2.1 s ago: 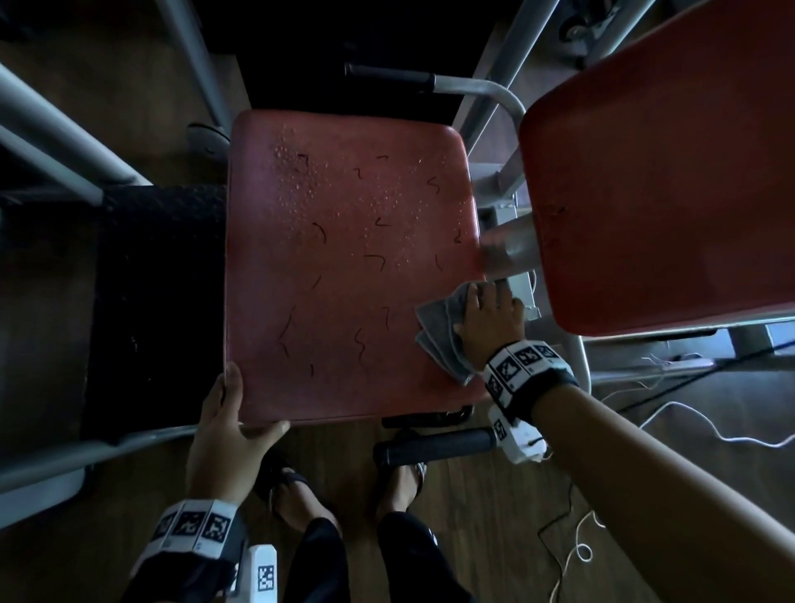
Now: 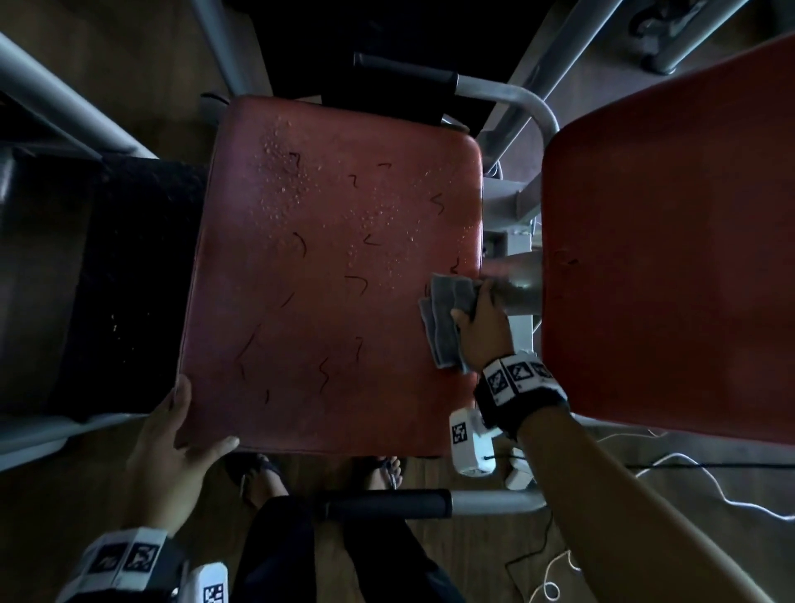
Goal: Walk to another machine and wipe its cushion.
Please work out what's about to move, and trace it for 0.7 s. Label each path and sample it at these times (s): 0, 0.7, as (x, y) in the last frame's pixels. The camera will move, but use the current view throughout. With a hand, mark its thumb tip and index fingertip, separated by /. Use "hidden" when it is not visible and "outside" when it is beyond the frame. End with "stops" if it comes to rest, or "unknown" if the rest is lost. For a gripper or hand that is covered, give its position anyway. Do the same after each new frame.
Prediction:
grey cleaning cloth: (450, 320) (412, 356)
right hand: (455, 310)/(490, 278) (402, 364)/(424, 308)

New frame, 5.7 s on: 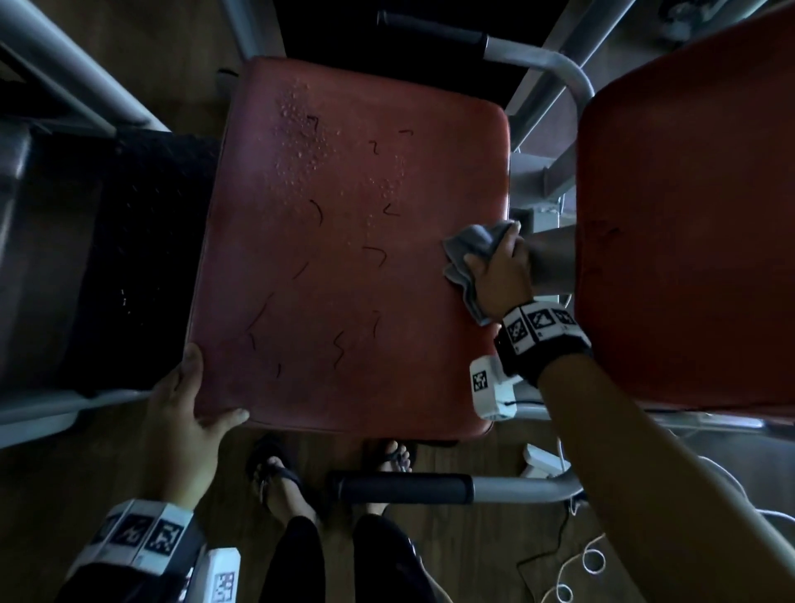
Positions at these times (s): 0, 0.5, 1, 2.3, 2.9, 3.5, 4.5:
grey cleaning cloth: (476, 265) (468, 344) (453, 383) (356, 400) (356, 396) (357, 388) (312, 399)
right hand: (469, 253)/(516, 224) (465, 326)/(511, 315) (450, 376)/(483, 365) (370, 443)/(335, 371) (343, 445)/(334, 370) (355, 425)/(333, 345) (315, 455)/(287, 389)

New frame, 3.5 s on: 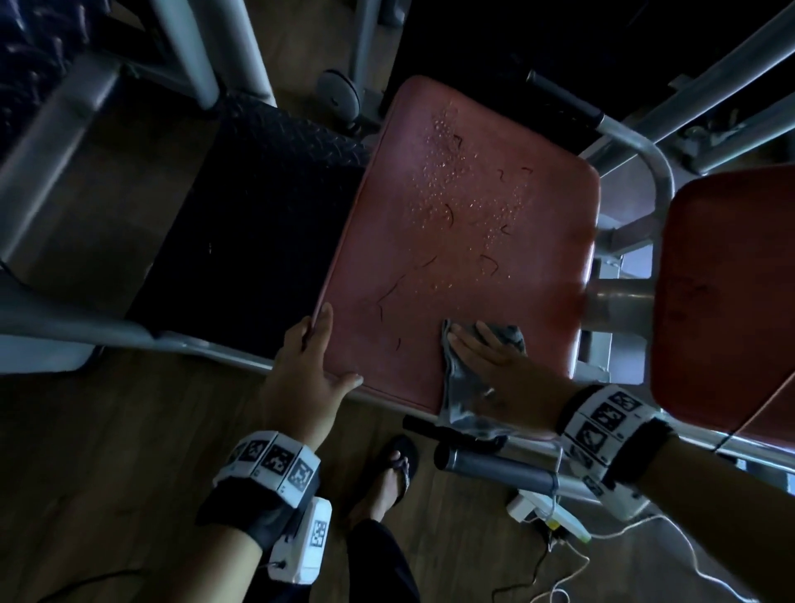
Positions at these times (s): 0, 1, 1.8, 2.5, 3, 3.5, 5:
grey cleaning cloth: (475, 373) (439, 375) (407, 336) (416, 323) (462, 316) (389, 272) (500, 292)
left hand: (363, 377)/(327, 305) (328, 363)/(320, 311) (330, 364)/(322, 312) (329, 366)/(322, 316) (329, 362)/(324, 311) (321, 361)/(310, 313) (388, 303)/(367, 232)
right hand: (464, 407)/(458, 331) (439, 424)/(412, 362) (381, 353)/(382, 289) (395, 328)/(416, 278) (446, 298)/(478, 265) (359, 282)/(364, 225) (477, 290)/(505, 248)

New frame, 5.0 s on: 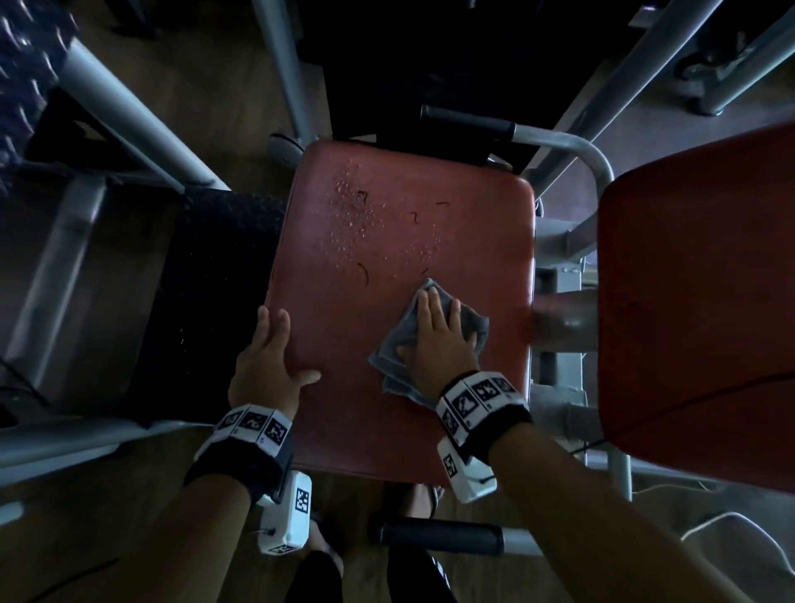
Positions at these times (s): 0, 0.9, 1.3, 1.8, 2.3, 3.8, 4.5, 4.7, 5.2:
grey cleaning cloth: (426, 341) (439, 296) (428, 256) (452, 233) (455, 270) (486, 192) (407, 183) (413, 179) (350, 173)
right hand: (400, 344)/(425, 293) (412, 308)/(421, 253) (397, 271)/(407, 219) (419, 238)/(435, 192) (423, 279)/(436, 230) (460, 171)/(465, 158) (389, 173)/(378, 140) (393, 167)/(382, 143) (325, 156)/(312, 134)

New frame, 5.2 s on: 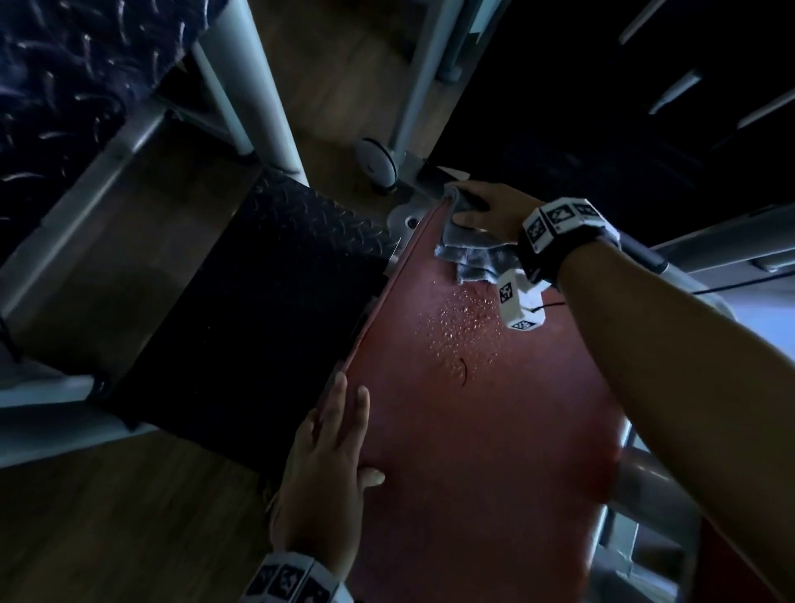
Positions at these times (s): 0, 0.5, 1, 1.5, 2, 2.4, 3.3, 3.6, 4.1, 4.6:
grey cleaning cloth: (473, 244) (543, 312) (458, 455) (464, 442) (465, 421) (452, 337) (497, 319) (456, 308) (598, 369) (438, 324)
left hand: (386, 480)/(363, 388) (388, 477)/(364, 387) (382, 486)/(363, 390) (336, 460)/(334, 392) (337, 460)/(335, 390) (338, 461)/(336, 394) (337, 463)/(337, 393) stops
right hand: (456, 217)/(448, 185) (525, 304)/(542, 259) (435, 449)/(462, 394) (437, 433)/(463, 378) (435, 408)/(458, 357) (420, 324)/(443, 279) (470, 305)/(493, 263) (414, 306)/(425, 254) (577, 354)/(603, 326) (394, 332)/(402, 282)

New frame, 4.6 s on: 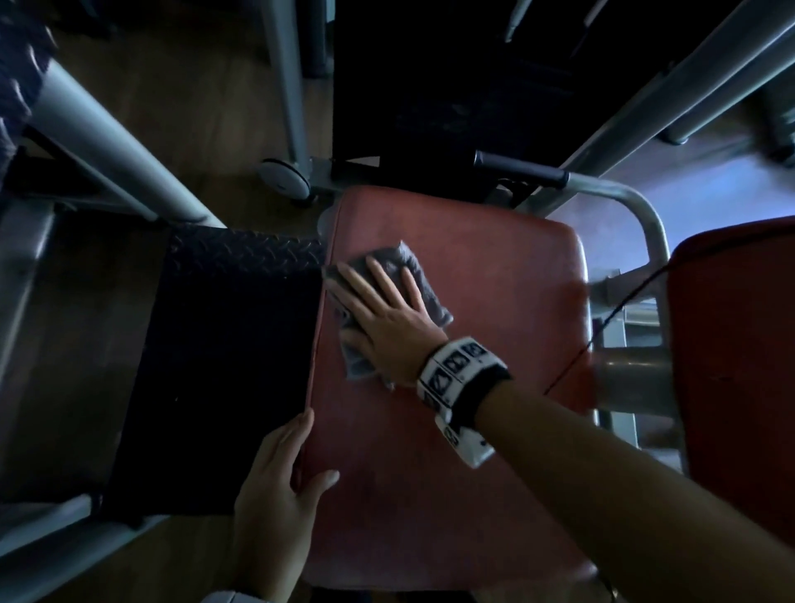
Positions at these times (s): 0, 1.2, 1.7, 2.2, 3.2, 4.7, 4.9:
grey cleaning cloth: (385, 308) (561, 374) (557, 389) (543, 382) (398, 320) (364, 222) (364, 221)
left hand: (337, 477)/(313, 414) (360, 489)/(334, 440) (552, 413)/(557, 351) (527, 412)/(549, 353) (439, 340)/(435, 291) (370, 220)/(341, 179) (368, 225)/(345, 183)
right hand: (348, 332)/(337, 282) (518, 374)/(524, 327) (582, 407)/(603, 370) (595, 441)/(610, 392) (521, 333)/(565, 287) (483, 286)/(548, 243) (484, 285)/(549, 243)

